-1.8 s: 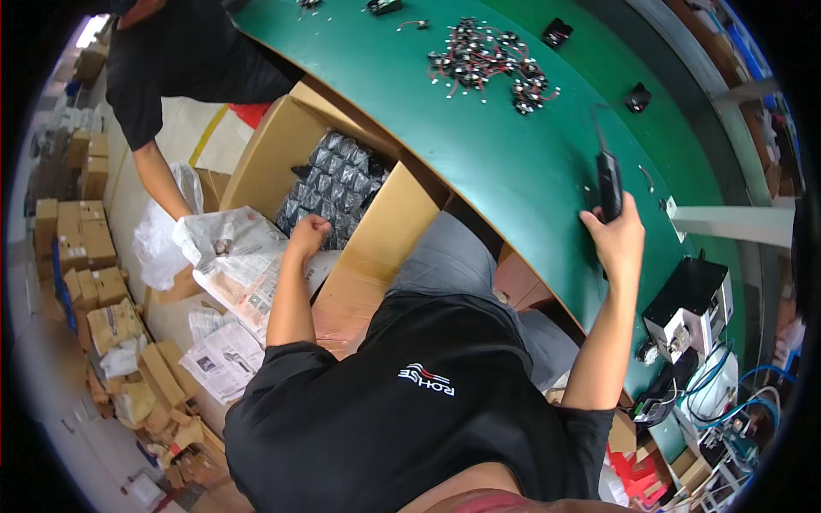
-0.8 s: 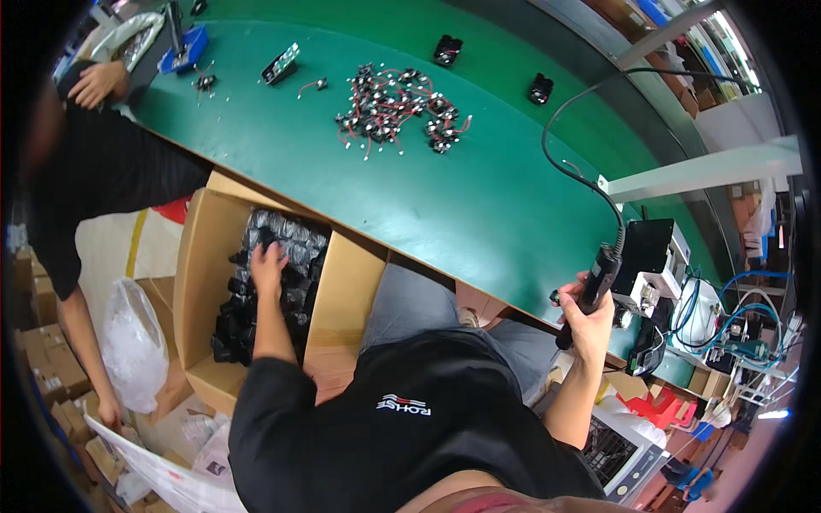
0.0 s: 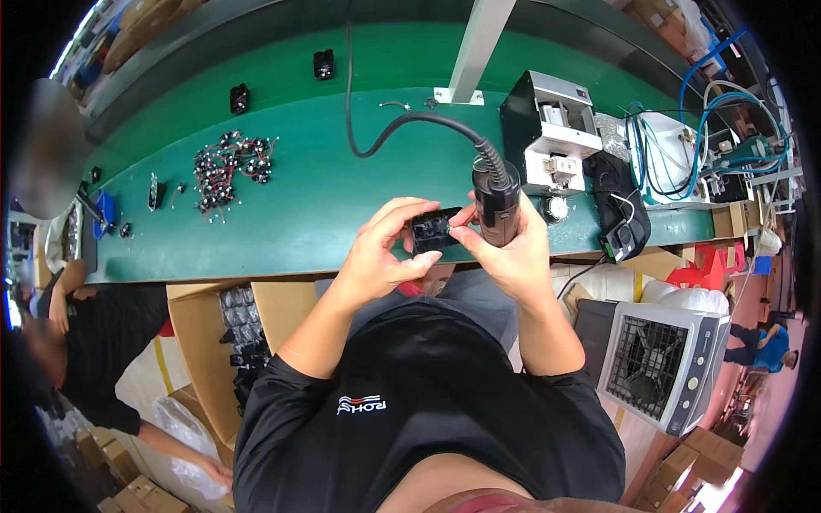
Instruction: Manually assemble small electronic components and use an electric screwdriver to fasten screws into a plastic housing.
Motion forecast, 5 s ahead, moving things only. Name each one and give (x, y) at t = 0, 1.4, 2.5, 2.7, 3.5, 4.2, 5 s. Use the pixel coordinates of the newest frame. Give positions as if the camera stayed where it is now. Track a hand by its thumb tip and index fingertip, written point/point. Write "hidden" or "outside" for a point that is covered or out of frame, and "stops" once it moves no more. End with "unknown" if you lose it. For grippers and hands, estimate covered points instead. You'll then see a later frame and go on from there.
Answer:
black electric screwdriver: (496, 203) (491, 194) (657, 176) (641, 167) (581, 179) (536, 183) (634, 152)
black plastic housing: (434, 231) (432, 226) (438, 198) (448, 194) (464, 221) (460, 223) (462, 215)
small component with red wire: (448, 227) (438, 227) (434, 211) (442, 207) (465, 234) (460, 236) (457, 226)
left hand: (435, 257)/(435, 206) (433, 252)/(434, 202) (454, 234)/(441, 176) (465, 227)/(445, 170) (473, 256)/(467, 202) (473, 258)/(463, 205) (466, 247)/(459, 195)
right hand: (457, 231)/(471, 198) (456, 227)/(470, 195) (697, 205)/(657, 136) (678, 198)/(639, 129) (642, 225)/(560, 132) (567, 217)/(500, 157) (666, 178)/(622, 117)

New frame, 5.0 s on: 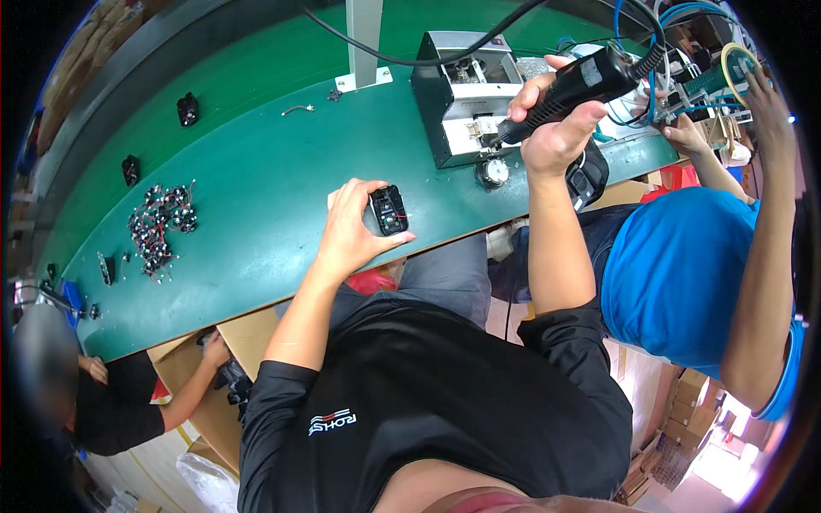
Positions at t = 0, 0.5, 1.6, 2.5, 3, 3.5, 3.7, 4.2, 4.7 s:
black electric screwdriver: (567, 94) (545, 142) (460, 157) (448, 148) (466, 118) (448, 183) (530, 127) (432, 185) (395, 191)
black plastic housing: (389, 210) (390, 211) (389, 208) (382, 212) (302, 161) (222, 93) stops
left hand: (407, 238)/(384, 186) (408, 236)/(386, 185) (411, 233)/(384, 186) (402, 235)/(380, 191) (323, 175)/(291, 134) (239, 112)/(208, 89) (238, 198)/(221, 169) (253, 365)/(251, 364) (269, 358)/(252, 362)
right hand: (612, 118)/(546, 57) (620, 166)/(509, 86) (495, 189)/(416, 142) (458, 195)/(404, 135) (505, 88)/(429, 91) (474, 146)/(417, 158) (584, 98)/(534, 80) (472, 143)/(394, 152) (411, 143)/(358, 154)

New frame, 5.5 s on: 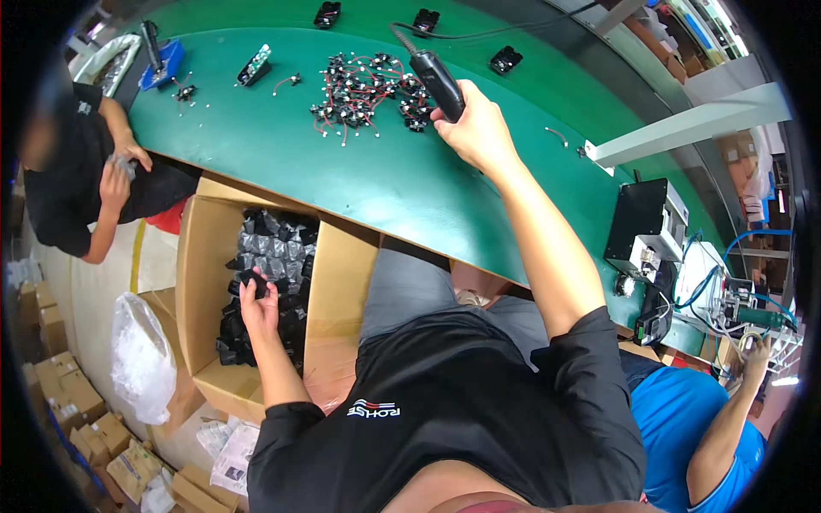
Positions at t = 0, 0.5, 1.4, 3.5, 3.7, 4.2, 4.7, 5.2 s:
black electric screwdriver: (439, 87) (445, 114) (614, 245) (558, 253) (564, 255) (700, 297) (698, 278) (702, 266)
black plastic housing: (254, 283) (338, 267) (542, 249) (535, 268) (532, 264) (546, 241) (551, 233) (551, 242)
small component with red wire: hidden (445, 144) (573, 249) hidden hidden (545, 248) stops
left hand: (252, 280)/(247, 273) (327, 237)/(339, 244) (550, 250)/(567, 233) (539, 291)/(550, 232) (532, 283)/(550, 230) (540, 266)/(554, 236) (548, 262)/(550, 240) (553, 270)/(557, 222)
right hand: (438, 121)/(447, 98) (450, 151)/(457, 121) (582, 256)/(598, 233) (551, 273)/(570, 238) (555, 278)/(569, 243) (716, 329)/(710, 268) (712, 308)/(705, 249) (717, 293)/(700, 232)

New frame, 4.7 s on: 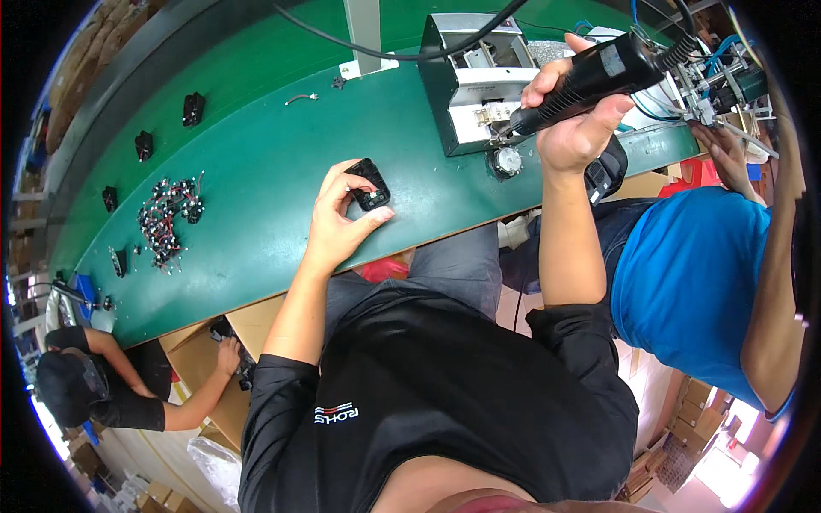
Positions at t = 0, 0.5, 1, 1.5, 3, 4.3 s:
black electric screwdriver: (584, 85) (570, 64) (513, 142) (449, 157) (560, 76) (447, 143)
black plastic housing: (368, 185) (369, 194) (389, 209) stops
small component with red wire: (372, 195) (374, 201) (398, 214) (397, 218) (390, 212) (394, 209)
left hand: (389, 213)/(372, 192) (398, 218)/(361, 172) (414, 235)/(394, 178) (416, 237)/(392, 183) (406, 229)/(383, 179) (414, 228)/(389, 180)
right hand: (638, 115)/(567, 36) (629, 83)/(529, 22) (591, 186)/(476, 82) (508, 193)/(407, 114) (619, 84)/(527, 36) (487, 172)/(411, 127)

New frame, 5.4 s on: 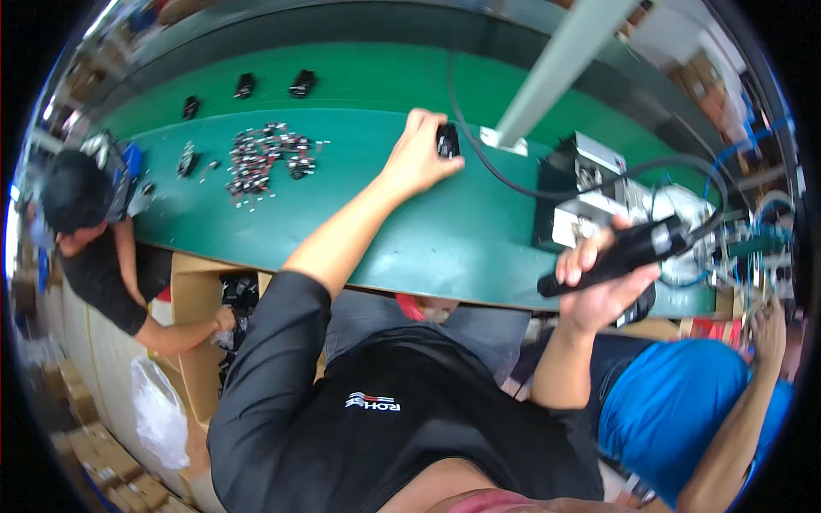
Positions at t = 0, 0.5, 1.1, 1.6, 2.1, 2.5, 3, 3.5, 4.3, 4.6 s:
black electric screwdriver: (616, 256) (480, 199) (294, 146) (388, 148) (429, 188) (481, 218) (538, 253) (511, 240) (554, 266) (653, 268)
black plastic housing: (446, 141) (372, 86) stops
black plastic housing: hidden hidden hidden hidden (262, 323) (252, 304) (450, 262) (450, 265) (439, 250) (438, 238)
small component with red wire: hidden hidden hidden (372, 178) (398, 200) (430, 237) (482, 263) (464, 256) (446, 257) (443, 248)
left hand: (456, 163)/(442, 119) (377, 232)/(373, 212) (277, 351)/(271, 349) (300, 303)/(281, 298) (267, 318)/(262, 317) (229, 305)/(246, 283) (471, 292)/(445, 246) (466, 276)/(443, 256) (435, 255)/(434, 211) (458, 277)/(444, 204)
right hand: (661, 278)/(619, 210) (438, 219)/(458, 178) (314, 164)/(304, 128) (367, 173)/(371, 134) (396, 203)/(408, 161) (433, 240)/(452, 181) (485, 272)/(511, 227) (468, 257)/(488, 236) (540, 256)/(542, 237) (688, 298)/(664, 229)

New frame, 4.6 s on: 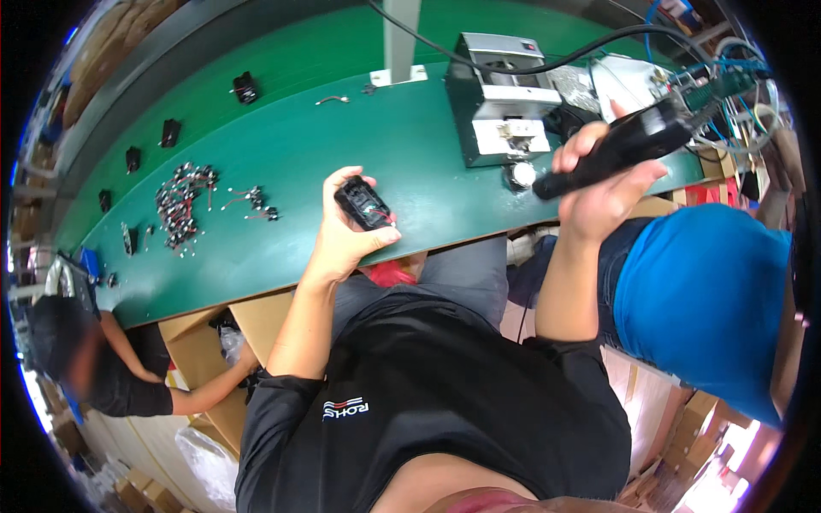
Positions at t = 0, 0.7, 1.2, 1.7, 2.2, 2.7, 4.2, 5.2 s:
black electric screwdriver: (613, 151) (578, 86) (588, 123) (498, 156) (477, 163) (619, 111) (501, 162) (491, 155)
black plastic housing: (363, 204) (409, 200) (416, 206) (421, 212) (419, 213) (419, 206) (424, 210) (423, 213)
small component with red wire: (372, 212) (412, 211) (418, 215) (425, 222) (423, 223) (421, 216) (428, 219) (425, 222)
left hand: (397, 236)/(358, 166) (438, 239)/(408, 176) (442, 233)/(416, 177) (445, 242)/(422, 184) (441, 241)/(422, 191) (440, 233)/(419, 179) (446, 237)/(425, 186) (441, 239)/(424, 189)
right hand: (669, 176)/(612, 103) (618, 110)/(540, 48) (648, 147)/(577, 72) (550, 193)/(461, 113) (511, 206)/(432, 145) (665, 146)/(608, 65) (550, 190)/(464, 130) (526, 182)/(458, 124)

